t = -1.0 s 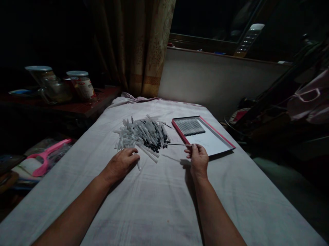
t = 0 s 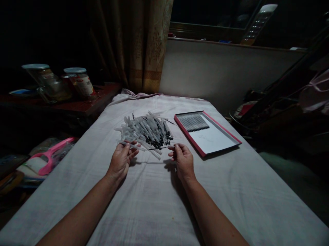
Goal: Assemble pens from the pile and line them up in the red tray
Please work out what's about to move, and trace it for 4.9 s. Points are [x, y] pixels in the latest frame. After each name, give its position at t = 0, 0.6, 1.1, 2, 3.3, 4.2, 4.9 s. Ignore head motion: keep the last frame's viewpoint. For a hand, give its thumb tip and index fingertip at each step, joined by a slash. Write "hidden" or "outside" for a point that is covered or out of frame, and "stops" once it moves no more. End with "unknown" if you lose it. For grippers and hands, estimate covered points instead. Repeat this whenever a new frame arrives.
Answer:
translucent pen barrel: [133, 146] [135, 145] [143, 152] [144, 154] [154, 158] stops
small black pen tip: hidden hidden hidden [171, 141] [164, 157] stops
left hand: [131, 142]/[128, 143] [136, 143]/[132, 145] [147, 151]/[143, 150] [145, 157]/[147, 155] [149, 163]/[153, 159] stops
right hand: [174, 143]/[174, 146] [162, 149]/[161, 149] [158, 153]/[156, 151] [170, 143]/[169, 141] [164, 158]/[161, 156] [166, 158]/[163, 157] [166, 159]/[163, 161]

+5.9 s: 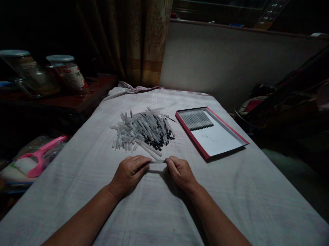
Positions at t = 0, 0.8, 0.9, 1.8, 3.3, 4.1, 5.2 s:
translucent pen barrel: [156, 162] [169, 153] [169, 152] [165, 154] [159, 158] [164, 148] [208, 115]
translucent pen cap: hidden hidden [137, 144] [139, 146] [145, 152] [154, 141] hidden
left hand: [149, 166]/[152, 162] [138, 146]/[134, 148] [141, 146]/[139, 147] [142, 148]/[138, 146] [145, 151]/[146, 150] [144, 146]/[143, 143] [137, 144]/[139, 143]
right hand: [166, 159]/[169, 171] [176, 155]/[174, 153] [177, 154]/[175, 152] [176, 155]/[173, 154] [166, 163]/[161, 165] [173, 155]/[167, 153] [210, 119]/[208, 118]

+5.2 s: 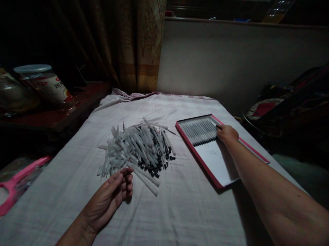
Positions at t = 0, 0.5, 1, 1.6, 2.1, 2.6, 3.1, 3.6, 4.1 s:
translucent pen barrel: [213, 124] [220, 127] [216, 127] [218, 128] [219, 134] stops
translucent pen barrel: hidden hidden hidden hidden hidden hidden [146, 190] [135, 185] [139, 183]
thin black ink refill: hidden hidden hidden hidden hidden hidden hidden [162, 161] [182, 172]
left hand: [126, 176]/[130, 171] [127, 176]/[131, 171] [127, 176]/[131, 170] [128, 176]/[131, 170] [125, 175]/[129, 170] [127, 179]/[130, 174] [143, 200]/[149, 187] [139, 195]/[142, 186] [137, 190]/[142, 183]
right hand: [216, 129]/[214, 127] [227, 133]/[223, 129] [222, 135]/[219, 132] [224, 135]/[221, 132] [196, 143]/[189, 139] [156, 167]/[157, 168] [162, 190]/[159, 192] [163, 168]/[159, 165] [200, 172]/[200, 161]

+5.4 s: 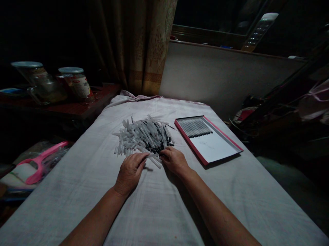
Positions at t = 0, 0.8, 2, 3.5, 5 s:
translucent pen barrel: [148, 156] [156, 161] [157, 164] [158, 165] [168, 157]
small black pen tip: [160, 154] [167, 161] [166, 163] [165, 165] hidden
left hand: [144, 160]/[149, 154] [150, 166]/[154, 159] [152, 168]/[156, 162] [153, 168]/[156, 163] [142, 154]/[144, 149]
right hand: [161, 157]/[159, 155] [166, 162]/[166, 159] [167, 166]/[164, 165] [168, 167]/[165, 166] [176, 159]/[173, 162]

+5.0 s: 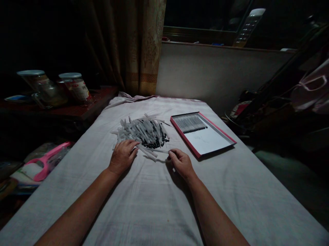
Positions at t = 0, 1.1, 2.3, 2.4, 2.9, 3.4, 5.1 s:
translucent pen barrel: [161, 151] [163, 149] [156, 159] [156, 158] [160, 153] [205, 119] [204, 121]
translucent pen cap: [136, 143] [140, 146] [147, 161] [148, 161] [149, 155] hidden hidden
left hand: [138, 149]/[140, 145] [141, 152]/[140, 147] [145, 162]/[147, 161] [145, 162]/[148, 161] [145, 158]/[147, 152] [143, 153]/[143, 150] [143, 155]/[144, 152]
right hand: [169, 152]/[167, 156] [173, 151]/[172, 150] [164, 164]/[161, 166] [164, 163]/[161, 167] [169, 158]/[165, 160] [211, 122]/[211, 121] [208, 127]/[207, 125]

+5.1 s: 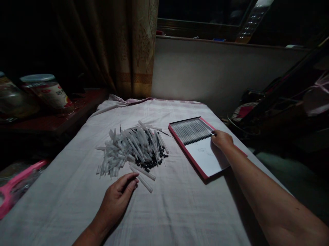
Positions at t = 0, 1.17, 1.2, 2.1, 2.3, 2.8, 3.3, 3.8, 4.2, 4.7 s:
translucent pen barrel: hidden [131, 179] [131, 179] [133, 177] [136, 176] [139, 178] [137, 177] [141, 180] [144, 182] [144, 184]
thin black ink refill: hidden [163, 160] [165, 162] [155, 161] [163, 165] [156, 172] hidden hidden hidden hidden
small black pen tip: hidden hidden hidden hidden hidden hidden [153, 172] [156, 175] [151, 179] [151, 183]
left hand: [136, 182]/[137, 175] [132, 184]/[137, 176] [132, 186]/[137, 176] [131, 183]/[135, 175] [132, 183]/[136, 176] [134, 185]/[138, 178] [133, 184]/[137, 176] [135, 187]/[140, 179] [137, 189]/[141, 181] [138, 190]/[142, 183]
right hand: [212, 135]/[211, 133] [169, 163]/[167, 165] [171, 164]/[169, 167] [157, 163]/[155, 164] [174, 159]/[173, 156] [169, 165]/[170, 164] [155, 173]/[153, 172] [157, 177]/[154, 175] [153, 182]/[148, 180] [153, 184]/[148, 181]

